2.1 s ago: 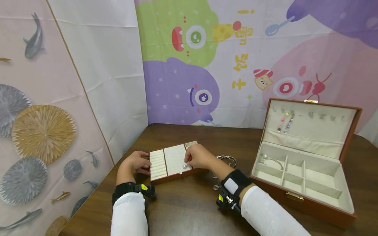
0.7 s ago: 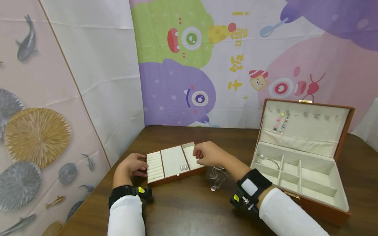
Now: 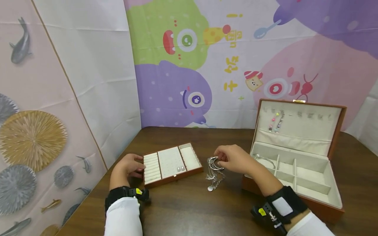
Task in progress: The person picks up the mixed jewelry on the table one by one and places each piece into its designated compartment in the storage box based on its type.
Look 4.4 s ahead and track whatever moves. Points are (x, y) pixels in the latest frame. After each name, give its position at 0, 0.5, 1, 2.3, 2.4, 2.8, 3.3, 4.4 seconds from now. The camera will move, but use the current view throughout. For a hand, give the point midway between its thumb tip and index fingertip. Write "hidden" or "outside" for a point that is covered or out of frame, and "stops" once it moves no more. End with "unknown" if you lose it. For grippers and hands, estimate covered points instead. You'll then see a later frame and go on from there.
thin silver bangle: (216, 163) (216, 163) (216, 163) (216, 163) (216, 163) (226, 163) (229, 154) (255, 154)
left hand: (145, 161) (148, 156) (160, 144) (214, 156) (215, 158) (218, 163) (224, 153) (246, 151)
right hand: (213, 158) (217, 160) (230, 156) (243, 156) (244, 157) (244, 157) (245, 154) (249, 141)

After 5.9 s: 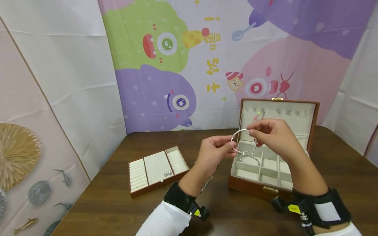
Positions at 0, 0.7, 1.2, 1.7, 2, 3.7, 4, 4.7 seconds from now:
thin silver bangle: (244, 142) (254, 142) (266, 144) (283, 142) (290, 152) (295, 171) stops
left hand: (231, 139) (240, 136) (253, 137) (267, 136) (273, 144) (284, 155) (279, 157) (239, 159)
right hand: (243, 130) (266, 130) (300, 140) (302, 151) (302, 153) (302, 153) (301, 153) (295, 151)

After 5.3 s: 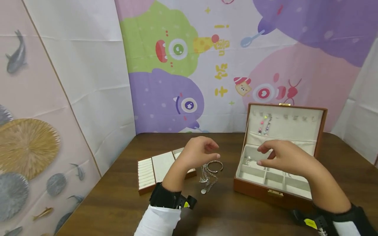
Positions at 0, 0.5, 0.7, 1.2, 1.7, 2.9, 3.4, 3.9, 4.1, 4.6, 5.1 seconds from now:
silver chain necklace with round pendant: (209, 185) (209, 185) (209, 185) (207, 186) (204, 188) (222, 165) (236, 155) (215, 169) (218, 168) (216, 165) (220, 167)
left hand: (215, 151) (207, 148) (205, 149) (200, 152) (202, 153) (218, 167) (217, 167) (204, 141) (206, 138) (209, 135) (210, 136)
right hand: (252, 156) (228, 151) (220, 151) (204, 176) (204, 186) (220, 136) (243, 122) (221, 157) (218, 161) (215, 158) (221, 154)

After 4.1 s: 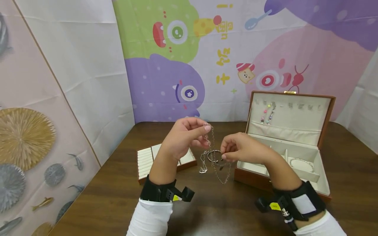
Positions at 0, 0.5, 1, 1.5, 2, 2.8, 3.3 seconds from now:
silver chain necklace with round pendant: (219, 161) (217, 158) (221, 160) (233, 156) (241, 165) (263, 137) (285, 118)
left hand: (207, 129) (210, 127) (211, 127) (214, 138) (219, 140) (231, 148) (238, 155)
right hand: (219, 153) (215, 150) (222, 146) (228, 142) (227, 135) (248, 102) (276, 86)

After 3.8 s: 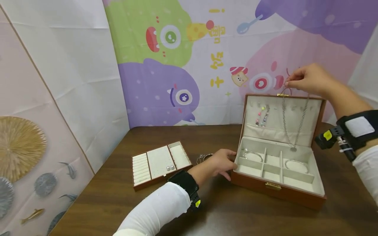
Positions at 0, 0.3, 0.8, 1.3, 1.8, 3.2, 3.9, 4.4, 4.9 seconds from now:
silver chain necklace with round pendant: (295, 122) (284, 118) (286, 125) (280, 123) (281, 126) hidden (277, 134) (281, 125) (284, 119)
left hand: (233, 159) (233, 159) (233, 159) (233, 159) (233, 159) (233, 160) (233, 160) (234, 159) (252, 130)
right hand: (278, 86) (277, 83) (276, 99) (276, 100) (279, 105) unknown

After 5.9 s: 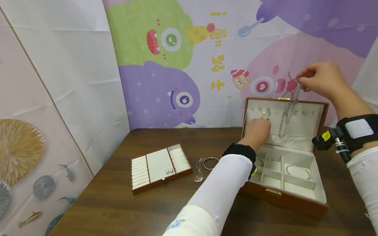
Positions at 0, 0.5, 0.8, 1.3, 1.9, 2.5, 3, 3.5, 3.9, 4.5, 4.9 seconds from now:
silver chain necklace with round pendant: (289, 110) (291, 115) (284, 121) (281, 131) (282, 131) (282, 127) (282, 122) stops
left hand: (260, 130) (257, 132) (257, 134) (257, 134) (257, 134) (255, 135) (242, 144) (225, 153) (207, 152) (189, 147) (187, 148)
right hand: (291, 80) (289, 89) (279, 109) (274, 124) (272, 126) (263, 131) (258, 144) (247, 152) (239, 157) (209, 165) (194, 174)

